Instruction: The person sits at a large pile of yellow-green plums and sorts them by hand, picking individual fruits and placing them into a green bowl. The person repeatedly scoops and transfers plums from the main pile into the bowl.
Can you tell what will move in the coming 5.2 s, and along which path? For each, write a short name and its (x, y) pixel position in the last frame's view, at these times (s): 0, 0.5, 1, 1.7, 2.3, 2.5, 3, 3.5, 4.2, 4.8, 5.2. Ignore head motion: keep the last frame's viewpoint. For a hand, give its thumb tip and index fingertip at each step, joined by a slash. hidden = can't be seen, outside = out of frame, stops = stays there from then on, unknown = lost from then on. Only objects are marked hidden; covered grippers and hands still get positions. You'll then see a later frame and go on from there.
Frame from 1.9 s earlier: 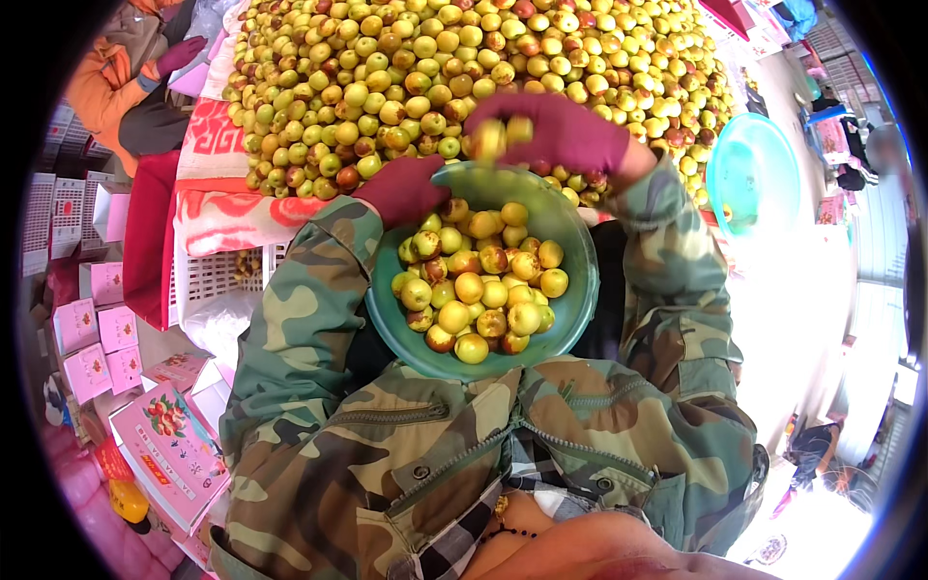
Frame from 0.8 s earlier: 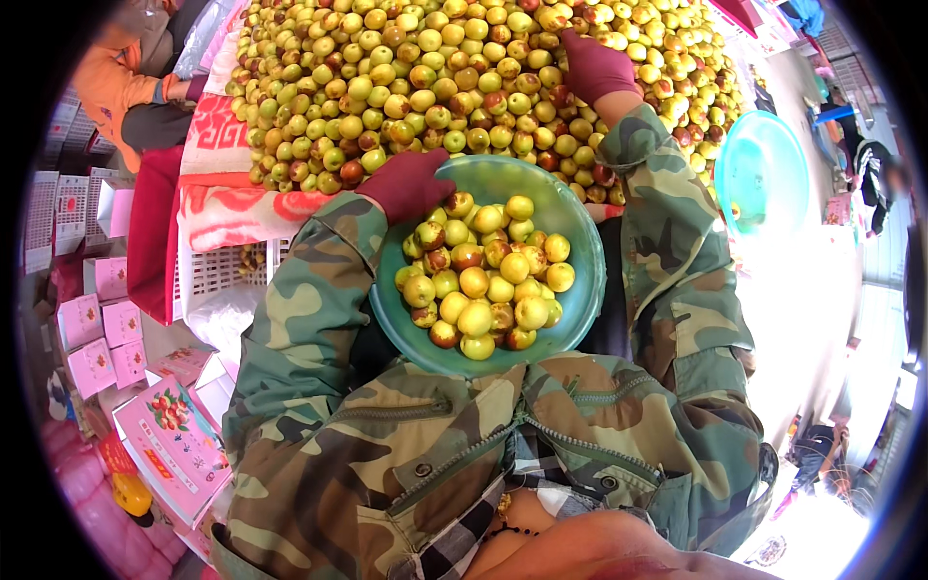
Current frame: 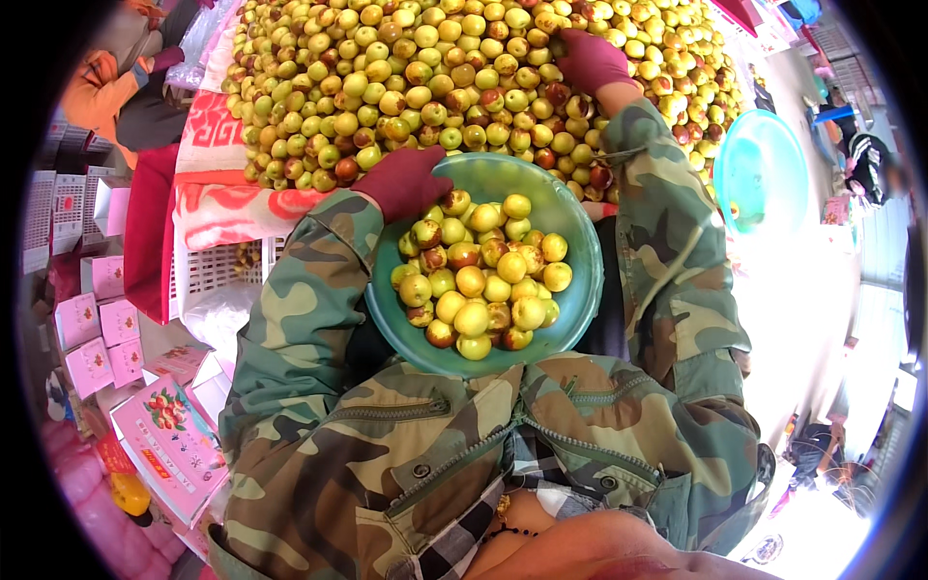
right hand: (562, 58)/(561, 38) (539, 27)/(535, 23) (536, 62)/(547, 52) (530, 66)/(542, 57) (542, 59)/(548, 43) (541, 106)/(527, 83) (576, 48)/(558, 17) (568, 123)/(569, 120) (627, 75)/(620, 66) (600, 73)/(592, 67) (651, 127)/(661, 125)

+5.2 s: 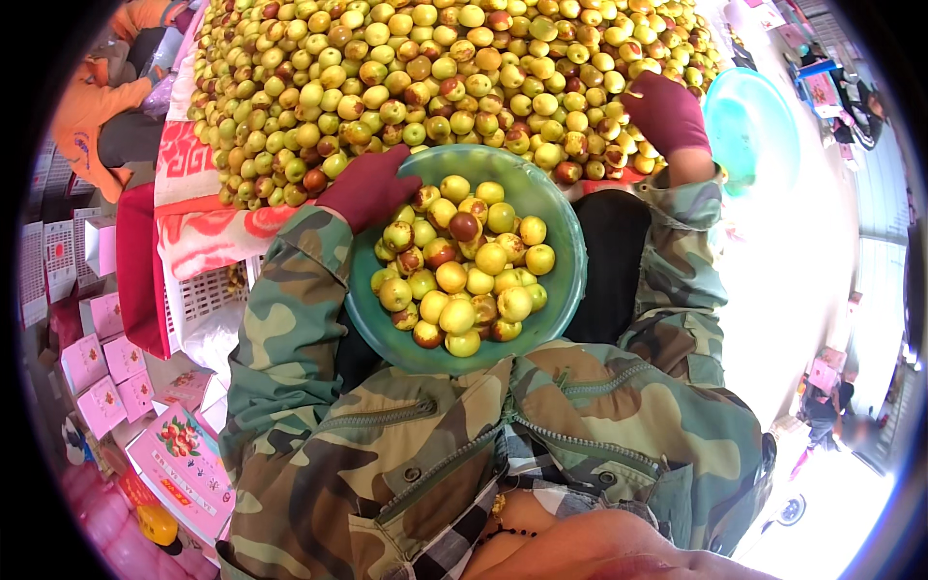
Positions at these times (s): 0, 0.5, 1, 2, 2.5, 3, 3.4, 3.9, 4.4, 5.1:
yellow plum: hidden hidden hidden hidden hidden (566, 21) (526, 92) hidden hidden hidden
right hand: (624, 95)/(635, 93) (593, 99)/(610, 87) (599, 166)/(598, 123) (562, 53)/(563, 32) (518, 39)/(515, 15) (576, 14)/(546, 7) (539, 84)/(502, 87) (522, 31)/(514, 13) outside (480, 46)/(478, 19)

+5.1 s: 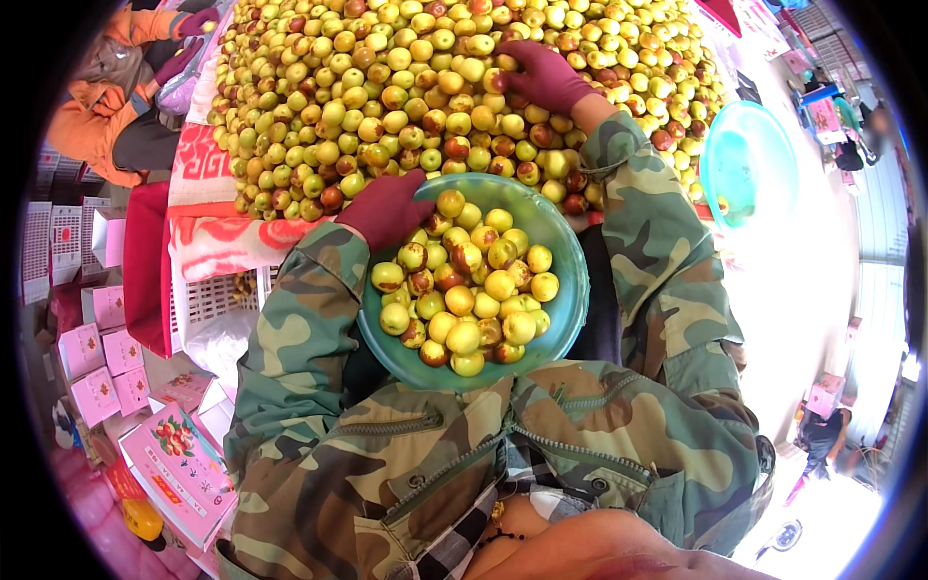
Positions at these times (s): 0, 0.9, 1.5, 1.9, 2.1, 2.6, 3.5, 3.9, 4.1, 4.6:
green plastic bowl: (474, 281) (474, 282) (474, 281) (475, 283) (475, 282) (476, 281) (475, 280) (492, 289) (484, 291) (476, 283)
yellow plum with brown patch: hidden hidden hidden hidden hidden hidden hidden (455, 185) (436, 178) hidden
left hand: (430, 207)/(420, 191) (432, 209)/(422, 194) (433, 206)/(423, 188) (432, 207)/(422, 193) (433, 207)/(422, 192) (434, 207)/(424, 188) (436, 205)/(428, 193) (457, 208)/(454, 200) (445, 213)/(446, 196) (434, 212)/(425, 191)
right hand: (498, 77)/(497, 50) (553, 36)/(549, 23) (504, 76)/(499, 59) (574, 53)/(566, 36) (570, 80)/(561, 57) (542, 92)/(537, 66) (506, 64)/(491, 59) (434, 177)/(435, 207) (434, 130)/(411, 172) (734, 187)/(740, 176)

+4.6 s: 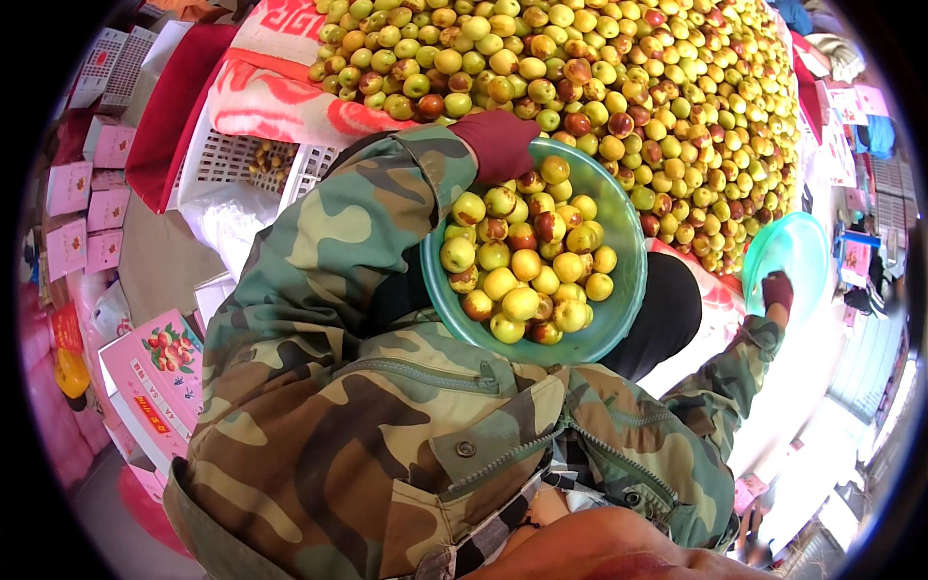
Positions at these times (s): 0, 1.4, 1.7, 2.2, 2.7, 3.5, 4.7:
green plastic bowl: (534, 252) (529, 251) (533, 251) (528, 250) (524, 250) (513, 247) (498, 244)
handful of yellow-green plums: hidden (541, 54) (567, 173) hidden hidden hidden hidden
left hand: (525, 169)/(521, 145) (520, 162)/(521, 146) (524, 162)/(524, 144) (518, 163)/(518, 140) (514, 162)/(510, 141) (502, 159)/(498, 137) (495, 155)/(490, 136)
right hand: (764, 274)/(772, 267) (537, 68)/(539, 48) (580, 128)/(571, 103) (575, 96)/(556, 88) (641, 61)/(636, 45) (557, 96)/(554, 70) (531, 33)/(542, 25)

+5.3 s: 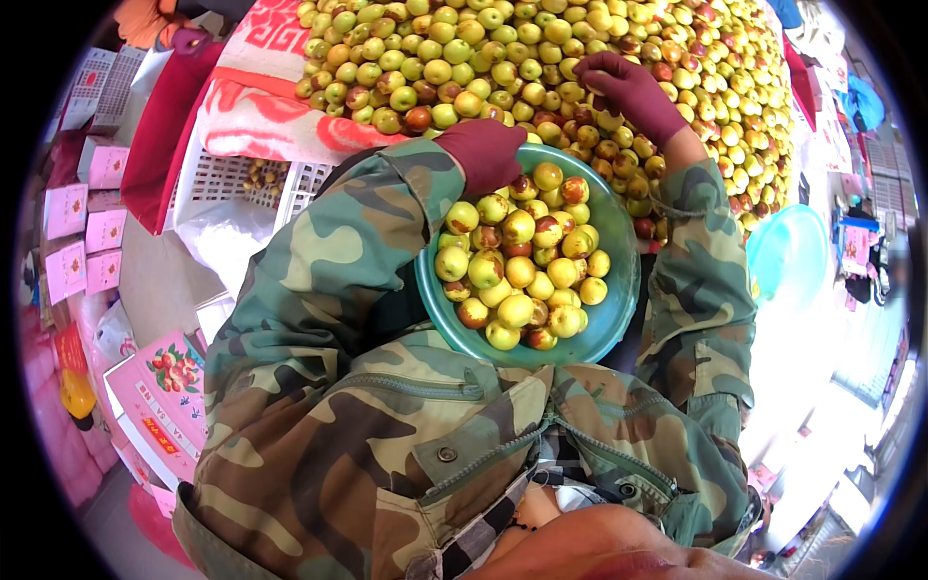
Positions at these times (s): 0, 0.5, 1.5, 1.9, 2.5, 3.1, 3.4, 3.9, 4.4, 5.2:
left hand: (513, 172)/(511, 152) (514, 170)/(512, 148) (511, 170)/(513, 147) (517, 172)/(516, 150) (516, 173)/(516, 148) (511, 170)/(514, 152) (520, 173)/(520, 147) (518, 177)/(515, 151) (517, 165)/(511, 149) (499, 148)/(497, 123)
right hand: (586, 75)/(576, 69) (505, 52)/(491, 37) (477, 103)/(453, 95) (551, 64)/(536, 54) (515, 64)/(509, 54) (486, 103)/(483, 102) (508, 63)/(511, 51) (590, 121)/(585, 112) (633, 243)/(647, 218) (603, 338)/(587, 298)

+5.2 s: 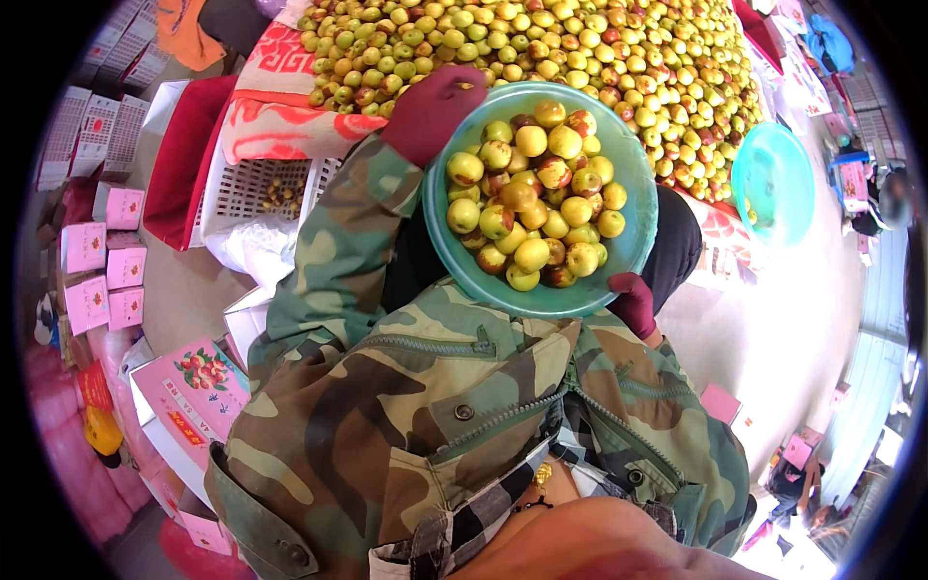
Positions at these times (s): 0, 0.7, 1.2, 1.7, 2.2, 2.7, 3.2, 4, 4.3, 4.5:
green plastic bowl: (539, 200) (403, 133) (158, 179) (195, 195) (173, 177) (446, 52) (582, 26) (565, 25) (549, 24) (540, 30)
left hand: (485, 113)/(481, 97) (355, 222)/(376, 174) (166, 211)/(152, 203) (181, 216)/(166, 204) (173, 212)/(157, 190) (376, 137)/(373, 118) (363, 30)/(358, 14) (253, 190)/(241, 193) (346, 57)/(340, 41) (383, 50)/(375, 33)
right hand: (615, 277)/(593, 248) (529, 220)/(509, 167) (557, 244)/(553, 210) (518, 260)/(518, 236) (522, 249)/(519, 223) (549, 102)/(529, 89) (597, 108)/(602, 98) (617, 79)/(617, 79) (614, 74)/(611, 75) (614, 71)/(608, 74)

